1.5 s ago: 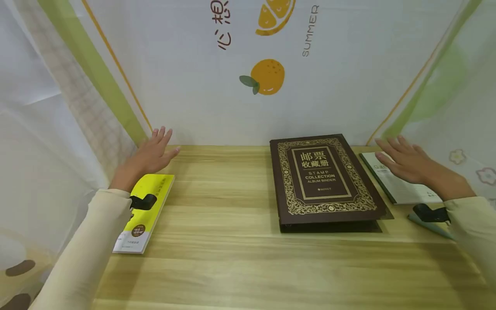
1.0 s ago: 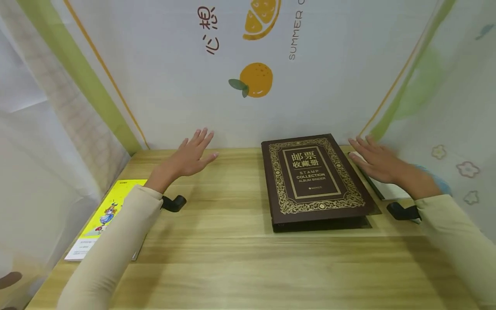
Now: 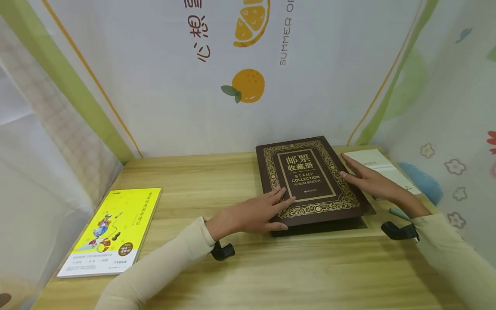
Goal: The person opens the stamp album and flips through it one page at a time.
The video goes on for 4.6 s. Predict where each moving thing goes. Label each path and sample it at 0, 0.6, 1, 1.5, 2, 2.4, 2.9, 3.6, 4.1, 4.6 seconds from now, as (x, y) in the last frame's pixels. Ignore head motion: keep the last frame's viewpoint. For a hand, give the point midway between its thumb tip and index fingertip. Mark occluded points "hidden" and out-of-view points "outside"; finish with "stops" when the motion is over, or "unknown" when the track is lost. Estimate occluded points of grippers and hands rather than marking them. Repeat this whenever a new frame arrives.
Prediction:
brown stamp album cover: (306, 178) (306, 178) (303, 172) (297, 163) (291, 158) (291, 154) (282, 151) (270, 149) (271, 148) (266, 148)
left hand: (291, 213) (290, 217) (287, 214) (279, 211) (326, 190) (329, 178) (318, 175) (298, 172) (295, 173) (287, 172)
right hand: (343, 163) (347, 168) (348, 159) (332, 135) (329, 129) (324, 126) (310, 122) (293, 122) (300, 153) (306, 206)

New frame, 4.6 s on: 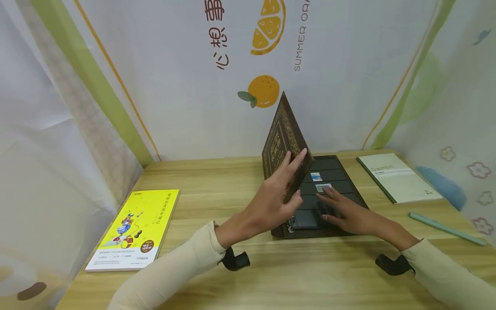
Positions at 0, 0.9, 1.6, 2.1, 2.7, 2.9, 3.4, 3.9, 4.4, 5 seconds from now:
brown stamp album cover: (282, 150) (269, 152) (257, 155) (250, 162) (242, 168) (239, 169) (232, 174) (228, 177) (227, 178) (226, 181)
left hand: (303, 172) (276, 174) (258, 176) (245, 179) (232, 182) (226, 184) (215, 190) (205, 193) (198, 196) (203, 207)

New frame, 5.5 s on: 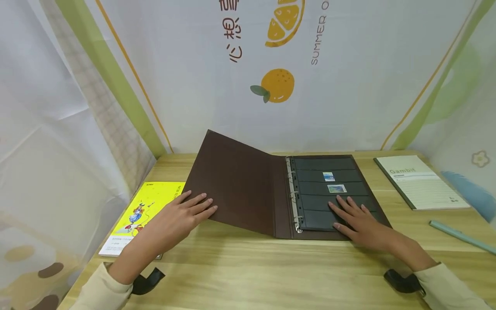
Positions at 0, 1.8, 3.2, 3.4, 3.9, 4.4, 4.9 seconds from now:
brown stamp album cover: (233, 183) (234, 195) stops
left hand: (201, 215) (204, 232) unknown

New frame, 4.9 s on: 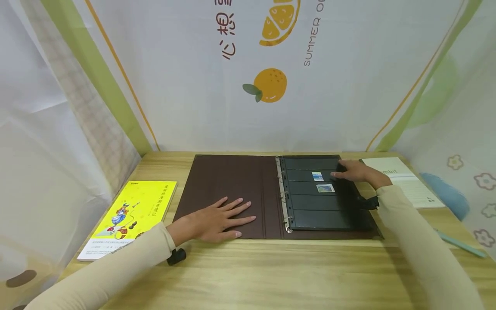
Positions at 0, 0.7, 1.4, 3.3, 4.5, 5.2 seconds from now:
black album page with two landscape stamps: (322, 191) (322, 191) (323, 190) (326, 171) (315, 165) (309, 163)
right hand: (337, 167) (338, 163) (342, 163) (355, 149) (341, 138) (327, 130)

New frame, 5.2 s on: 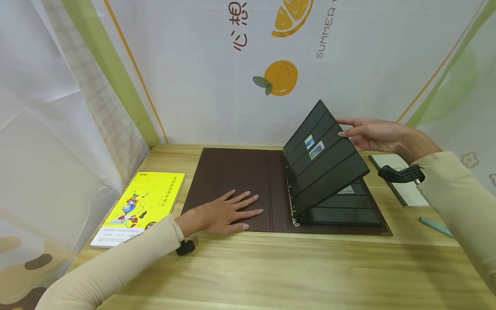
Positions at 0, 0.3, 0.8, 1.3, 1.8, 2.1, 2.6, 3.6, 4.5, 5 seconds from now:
black album page with two landscape stamps: (321, 158) (320, 158) (317, 158) (314, 156) (310, 153) (308, 153) (301, 154) (279, 159) (270, 168) (263, 173)
right hand: (339, 124) (338, 124) (333, 123) (327, 121) (319, 121) (316, 121) (311, 122) (320, 159) (323, 209) (323, 210)

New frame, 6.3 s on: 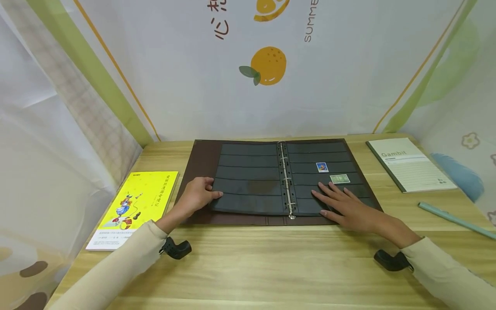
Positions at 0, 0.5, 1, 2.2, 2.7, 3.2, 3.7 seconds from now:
left hand: (216, 187) (227, 183) (258, 210) unknown

